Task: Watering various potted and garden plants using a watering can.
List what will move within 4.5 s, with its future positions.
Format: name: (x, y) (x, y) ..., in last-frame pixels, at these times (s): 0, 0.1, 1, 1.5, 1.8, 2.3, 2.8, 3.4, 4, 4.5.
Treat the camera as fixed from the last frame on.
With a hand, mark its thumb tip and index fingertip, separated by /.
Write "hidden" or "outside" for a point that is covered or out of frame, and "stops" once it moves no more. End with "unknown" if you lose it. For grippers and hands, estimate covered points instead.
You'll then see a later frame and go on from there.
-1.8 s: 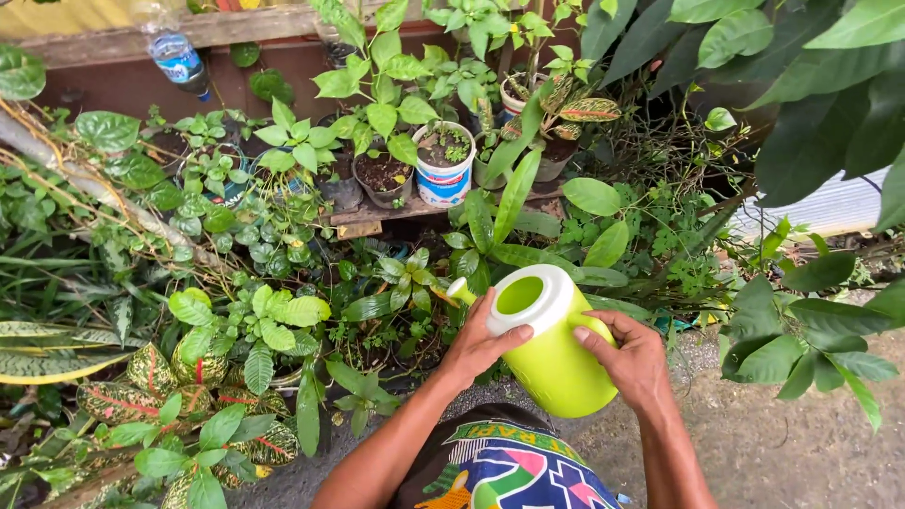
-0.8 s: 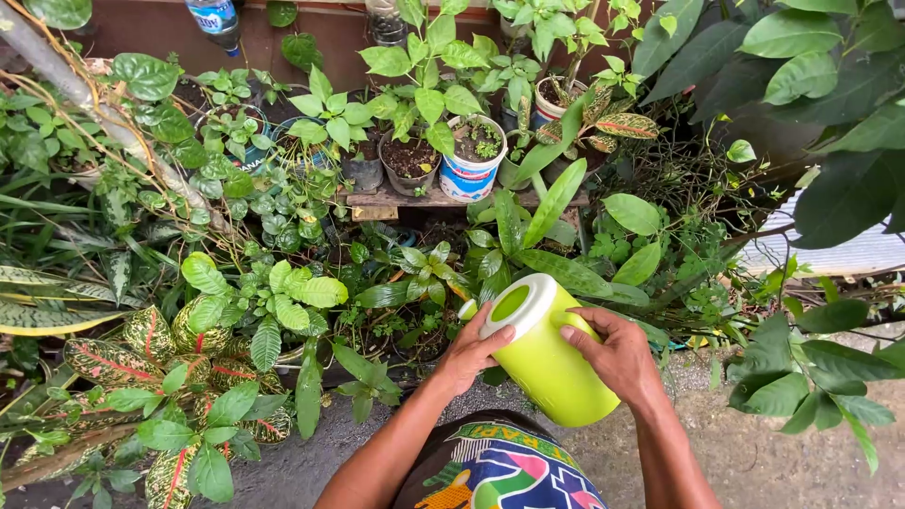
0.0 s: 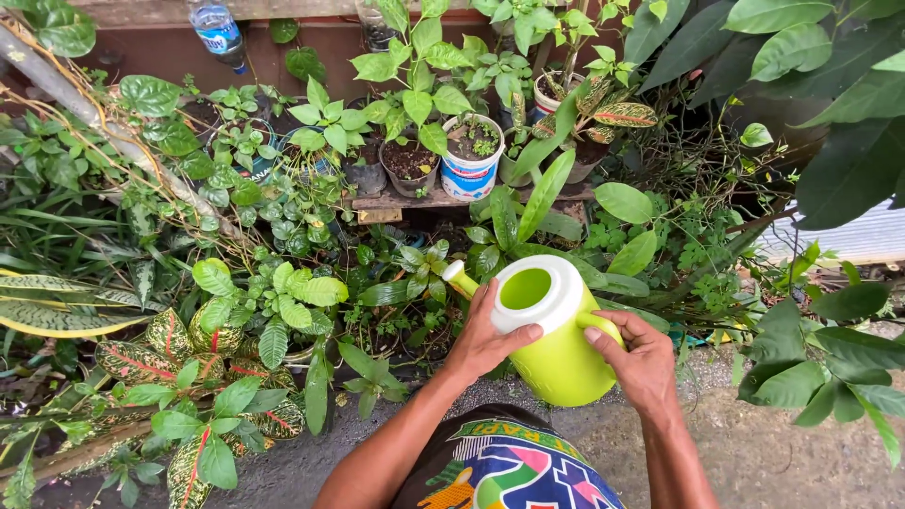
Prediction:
lime green watering can with white top: (554, 331) (558, 332) (537, 334) (544, 329) (566, 341) (582, 362) (555, 348) (569, 341) (589, 362) (566, 346)
left hand: (542, 330)/(493, 280) (546, 330)/(496, 280) (507, 314)/(482, 296) (516, 313)/(481, 284) (545, 329)/(503, 292) (553, 340)/(520, 310) (521, 325)/(499, 304) (550, 330)/(508, 286) (565, 340)/(529, 309) (536, 324)/(512, 300)
right hand: (588, 332)/(596, 310) (591, 334)/(599, 311) (546, 316)/(548, 298) (566, 321)/(571, 301) (592, 338)/(599, 318) (598, 348)/(603, 330) (566, 330)/(568, 312) (598, 338)/(606, 322) (609, 347)/(617, 331) (577, 330)/(583, 315)

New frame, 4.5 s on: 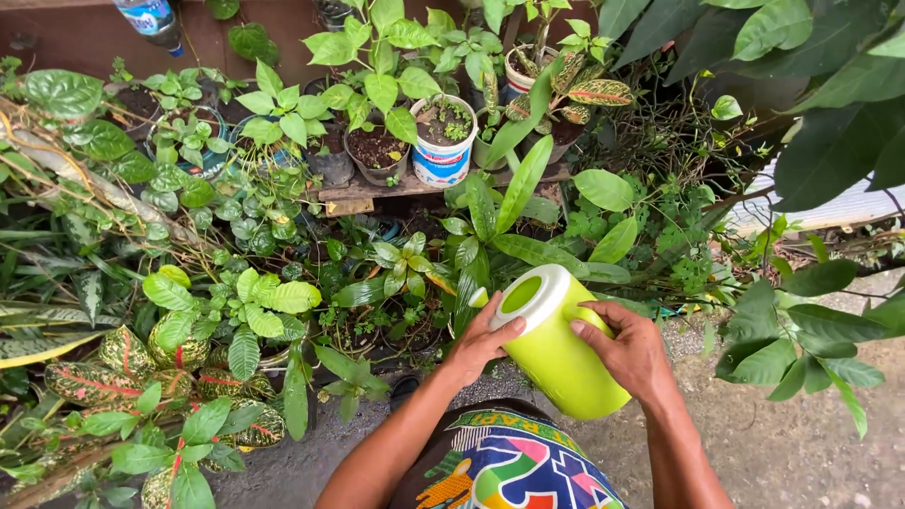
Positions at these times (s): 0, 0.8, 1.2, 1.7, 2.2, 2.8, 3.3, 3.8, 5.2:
lime green watering can with white top: (559, 344) (594, 357) (621, 374) (599, 362) (585, 350) (602, 348) (591, 351) (556, 332) (542, 334)
left hand: (527, 324)/(500, 296) (570, 342)/(526, 300) (596, 354)/(551, 315) (567, 334)/(534, 305) (552, 325)/(522, 300) (584, 338)/(534, 293) (563, 334)/(525, 300) (520, 310)/(494, 288) (509, 320)/(478, 293)
right hand: (570, 328)/(575, 310) (622, 352)/(629, 330) (647, 365)/(653, 345) (616, 342)/(621, 326) (598, 329)/(602, 312) (628, 345)/(636, 326) (604, 339)/(609, 319) (561, 309)/(563, 293) (550, 319)/(552, 298)

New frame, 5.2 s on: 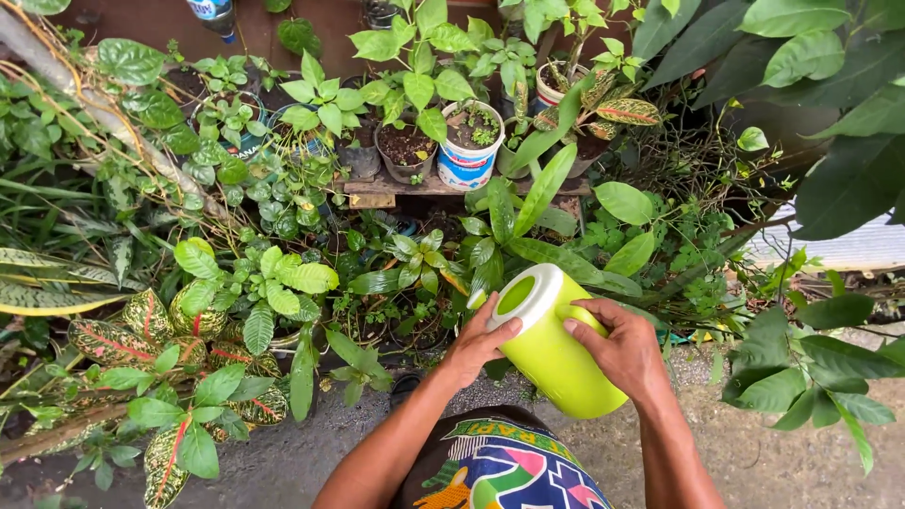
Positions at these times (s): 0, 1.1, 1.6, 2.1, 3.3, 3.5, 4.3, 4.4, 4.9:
lime green watering can with white top: (556, 342) (546, 330) (545, 332) (509, 307) (492, 309) (481, 310) (432, 303) (433, 304) (455, 313)
left hand: (524, 324)/(495, 296) (521, 318)/(480, 279) (520, 319)/(485, 290) (474, 291)/(453, 274) (458, 301)/(426, 277) (450, 299)/(423, 283) (404, 307)/(372, 276) (407, 309)/(370, 277) (436, 323)/(386, 291)
right hand: (565, 326)/(569, 307) (569, 325)/(576, 303) (561, 318)/(567, 299) (513, 289)/(516, 271) (503, 296)/(507, 275) (484, 292)/(488, 273) (456, 289)/(459, 274) (462, 291)/(463, 275) (484, 301)/(484, 284)

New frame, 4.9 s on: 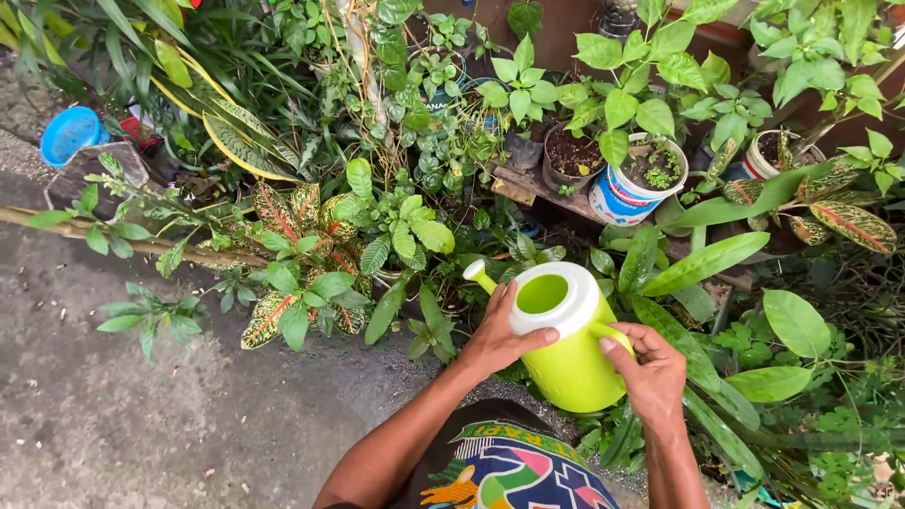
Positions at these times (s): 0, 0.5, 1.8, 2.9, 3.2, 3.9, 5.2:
lime green watering can with white top: (570, 336) (599, 352) (593, 320) (579, 314) (577, 313) (608, 351) (578, 317)
left hand: (551, 336)/(512, 281) (570, 333)/(539, 289) (570, 298)/(539, 261) (554, 287)/(532, 266) (553, 290)/(531, 264) (588, 332)/(555, 287) (555, 290)/(525, 260)
right hand: (605, 342)/(612, 325) (630, 344)/(635, 327) (620, 318)/(631, 303) (592, 298)/(600, 285) (591, 302)/(601, 288) (632, 351)/(643, 335) (596, 313)/(607, 297)

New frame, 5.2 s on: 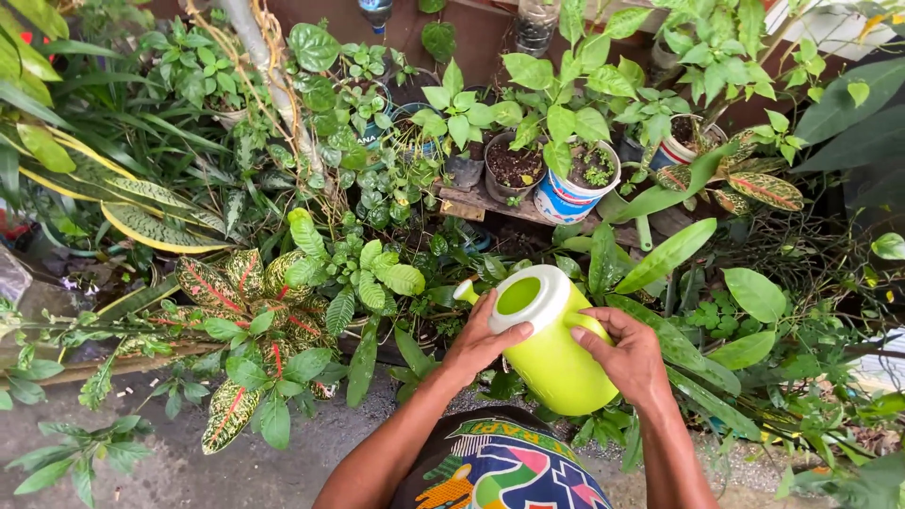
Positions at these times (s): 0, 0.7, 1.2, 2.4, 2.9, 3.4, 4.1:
lime green watering can with white top: (554, 341) (599, 368) (565, 356) (625, 396) (685, 438) (669, 426) (611, 385)
left hand: (529, 323)/(489, 291) (579, 348)/(537, 314) (534, 334)/(505, 311) (605, 387)/(570, 322) (669, 431)/(620, 355) (638, 402)/(601, 348) (579, 357)/(565, 324)
right hand: (571, 334)/(577, 314) (612, 355)/(618, 336) (576, 338)/(580, 321) (656, 402)/(660, 381) (718, 451)/(722, 429) (699, 423)/(697, 405) (633, 377)/(637, 362)

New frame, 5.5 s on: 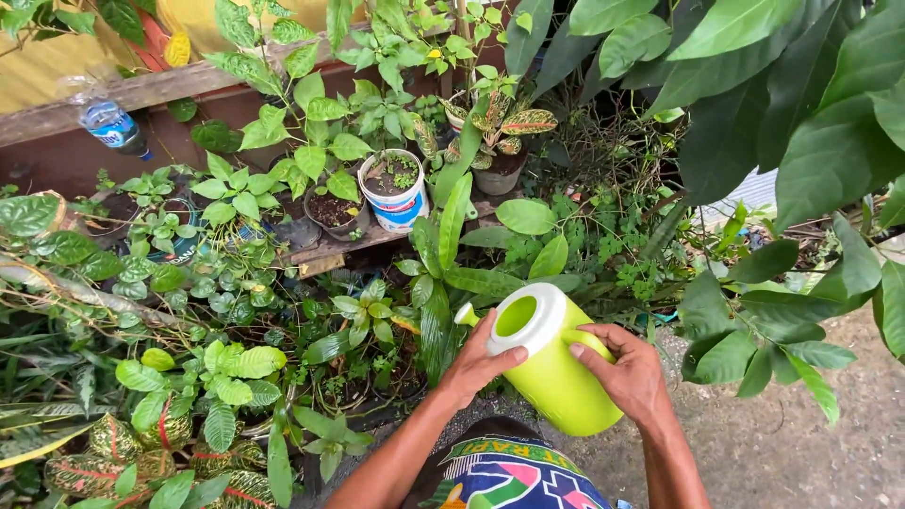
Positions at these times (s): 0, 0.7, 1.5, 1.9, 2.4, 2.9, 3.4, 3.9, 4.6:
lime green watering can with white top: (554, 359) (506, 353) (547, 367) (547, 369) (512, 368) (506, 366) (537, 368) (531, 373) (501, 358)
left hand: (522, 352)/(492, 311) (466, 345)/(454, 316) (524, 367)/(486, 316) (517, 361)/(486, 318) (471, 357)/(457, 328) (468, 354)/(450, 324) (509, 359)/(475, 318) (494, 360)/(472, 327) (460, 348)/(451, 319)
right hand: (577, 351)/(577, 332) (513, 334)/(516, 318) (576, 365)/(577, 346) (570, 359)/(570, 344) (517, 344)/(519, 331) (517, 343)/(520, 328) (561, 356)/(561, 340) (545, 354)/(544, 338) (511, 336)/(513, 322)

